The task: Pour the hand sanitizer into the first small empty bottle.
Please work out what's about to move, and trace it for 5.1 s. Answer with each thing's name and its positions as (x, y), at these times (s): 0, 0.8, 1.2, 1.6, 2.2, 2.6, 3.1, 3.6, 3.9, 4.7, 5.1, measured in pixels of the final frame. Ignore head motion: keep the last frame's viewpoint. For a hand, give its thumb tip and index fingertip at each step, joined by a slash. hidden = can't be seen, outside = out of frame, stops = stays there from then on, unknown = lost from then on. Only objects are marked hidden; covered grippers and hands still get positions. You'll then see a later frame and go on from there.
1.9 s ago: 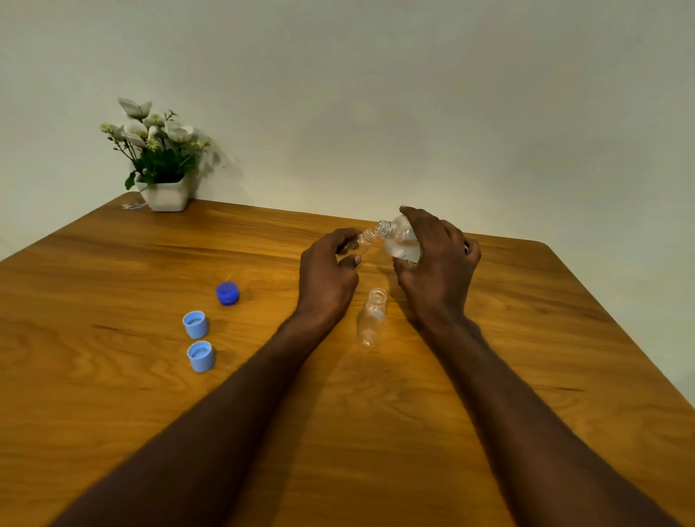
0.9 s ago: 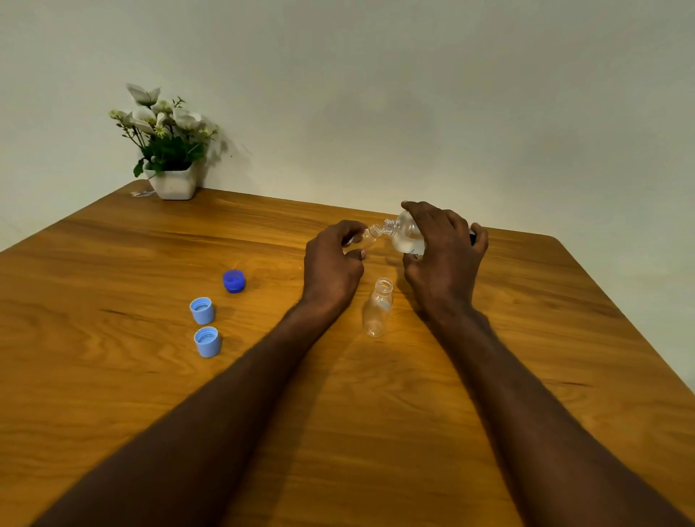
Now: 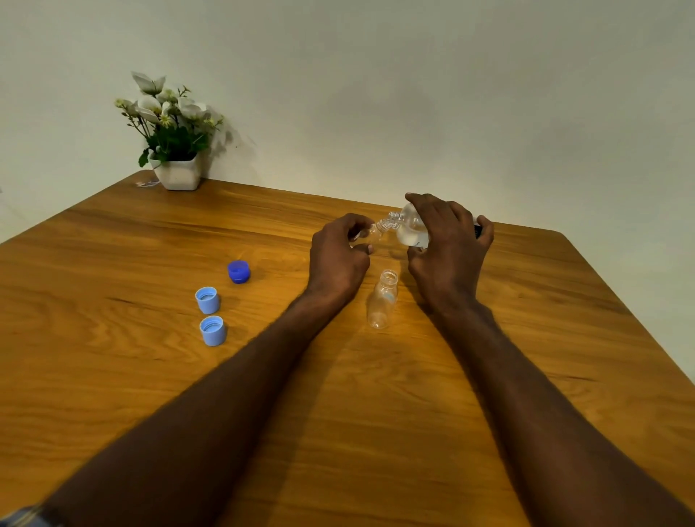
right hand: (412, 250)/(417, 193) (411, 250)/(416, 193) (412, 250)/(416, 192) (412, 250)/(415, 193) (414, 251)/(414, 194) (415, 250)/(415, 193) (414, 250)/(415, 194) (415, 250)/(415, 193) (415, 251)/(414, 194) (413, 250)/(417, 191) (404, 225)/(448, 177)

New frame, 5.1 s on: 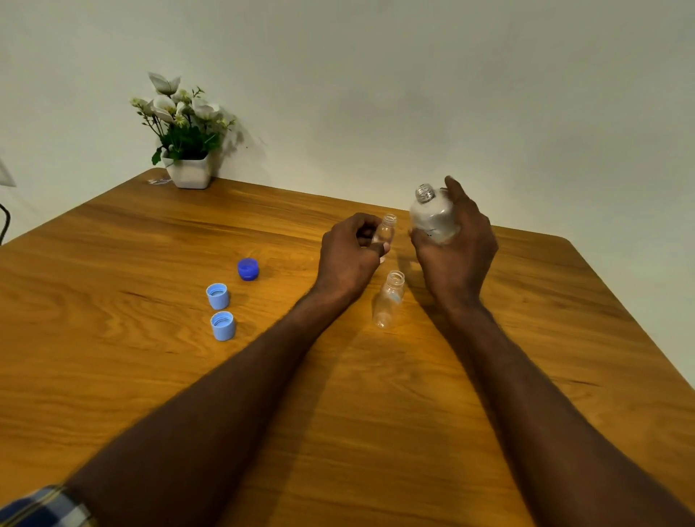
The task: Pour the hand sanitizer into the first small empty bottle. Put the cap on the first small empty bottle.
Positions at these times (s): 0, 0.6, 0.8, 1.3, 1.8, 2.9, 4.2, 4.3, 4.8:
small clear bottle: (382, 237) (379, 237) (374, 238) (291, 246) (127, 283) (379, 393) (378, 389) stops
light blue cap: (218, 297) (218, 297) (218, 297) hidden hidden (431, 338) (387, 346) stops
left hand: (385, 240)/(381, 223) (385, 238)/(379, 220) (380, 241)/(374, 221) (297, 253)/(290, 222) (139, 289)/(128, 252) (389, 402)/(386, 365) (388, 396)/(383, 362) (386, 399)/(382, 362) (385, 401)/(381, 365)
right hand: (410, 227)/(454, 181) (423, 224)/(479, 194) (438, 230)/(506, 193) (413, 244)/(435, 210) (176, 281)/(208, 270) (437, 358)/(448, 318) (382, 376)/(399, 342) (380, 380)/(410, 336) (378, 381)/(403, 343)

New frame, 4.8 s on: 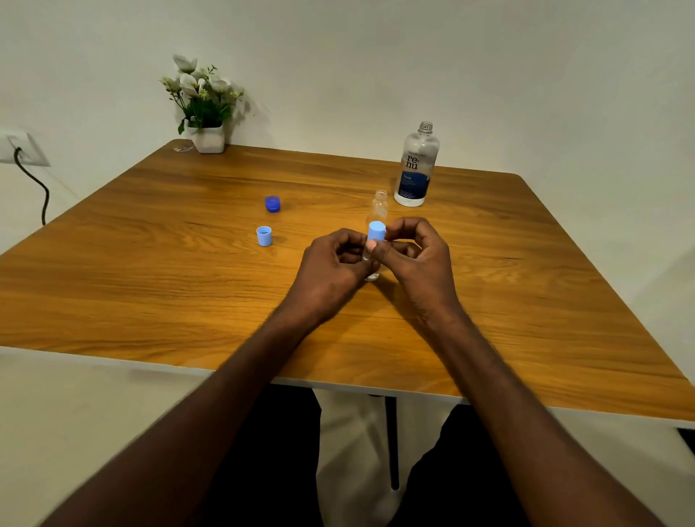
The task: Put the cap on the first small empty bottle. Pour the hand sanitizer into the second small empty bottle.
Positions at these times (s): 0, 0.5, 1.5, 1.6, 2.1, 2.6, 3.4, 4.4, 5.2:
small clear bottle: (372, 255) (372, 257) (374, 255) (375, 258) (373, 257) (371, 258) (219, 212) (243, 214) (243, 214)
light blue cap: (376, 231) (375, 233) (378, 230) (379, 233) (378, 231) (377, 230) (213, 190) (238, 192) (238, 192)
left hand: (378, 261)/(374, 243) (376, 262)/(374, 244) (380, 259)/(386, 246) (378, 265)/(385, 250) (364, 261)/(376, 260) (362, 261)/(374, 257) (226, 216)/(215, 203) (229, 212)/(224, 214) (392, 202)/(388, 191)
right hand: (372, 243)/(387, 224) (371, 243)/(384, 222) (371, 243)/(376, 218) (372, 242)/(368, 221) (367, 234)/(373, 228) (367, 230)/(374, 226) (276, 237)/(289, 212) (297, 215)/(299, 207) (403, 169)/(439, 146)

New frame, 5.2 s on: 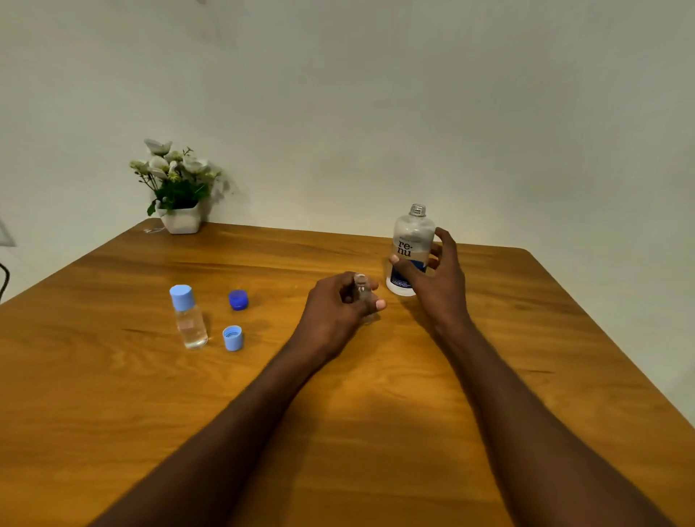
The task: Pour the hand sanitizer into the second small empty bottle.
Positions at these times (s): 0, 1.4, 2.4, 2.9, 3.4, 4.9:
large clear bottle with blue label: (410, 251) (399, 252) (397, 258) stops
small clear bottle: (365, 297) (335, 262) (333, 268) stops
left hand: (382, 299)/(376, 283) (347, 269)/(333, 247) (344, 273)/(332, 251) (344, 275)/(333, 255) stops
right hand: (394, 256)/(435, 228) (381, 273)/(407, 225) (390, 282)/(395, 228) stops

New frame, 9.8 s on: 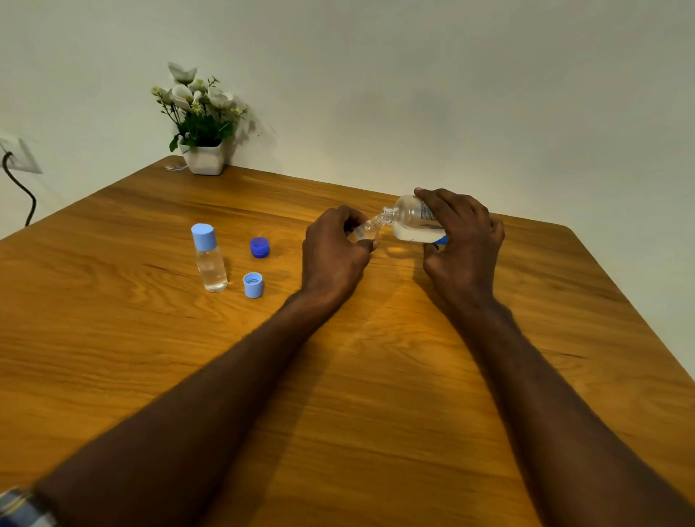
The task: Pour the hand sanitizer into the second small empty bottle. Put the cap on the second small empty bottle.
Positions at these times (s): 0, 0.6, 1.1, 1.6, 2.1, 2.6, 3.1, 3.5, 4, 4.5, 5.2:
small clear bottle: (364, 231) (365, 232) (369, 232) (370, 232) (366, 240) (298, 280) (211, 311) (301, 278) (349, 252) stops
light blue cap: (253, 285) (253, 285) (253, 285) (253, 285) (253, 285) (256, 283) (258, 282) (355, 231) (379, 215) (360, 226) (357, 228)
left hand: (375, 239)/(365, 218) (377, 238)/(365, 216) (384, 236)/(367, 216) (384, 234)/(365, 214) (381, 243)/(362, 222) (315, 285)/(298, 255) (236, 311)/(213, 283) (317, 279)/(300, 254) (363, 252)/(348, 235) (365, 257)/(352, 237) (361, 265)/(360, 247)
right hand: (427, 247)/(427, 190) (423, 250)/(427, 190) (407, 238)/(444, 185) (414, 225)/(454, 191) (459, 233)/(507, 195) (370, 260)/(367, 235) (243, 291)/(245, 258) (349, 233)/(352, 211) (377, 222)/(378, 198) (359, 232)/(358, 206) (359, 231)/(361, 214)

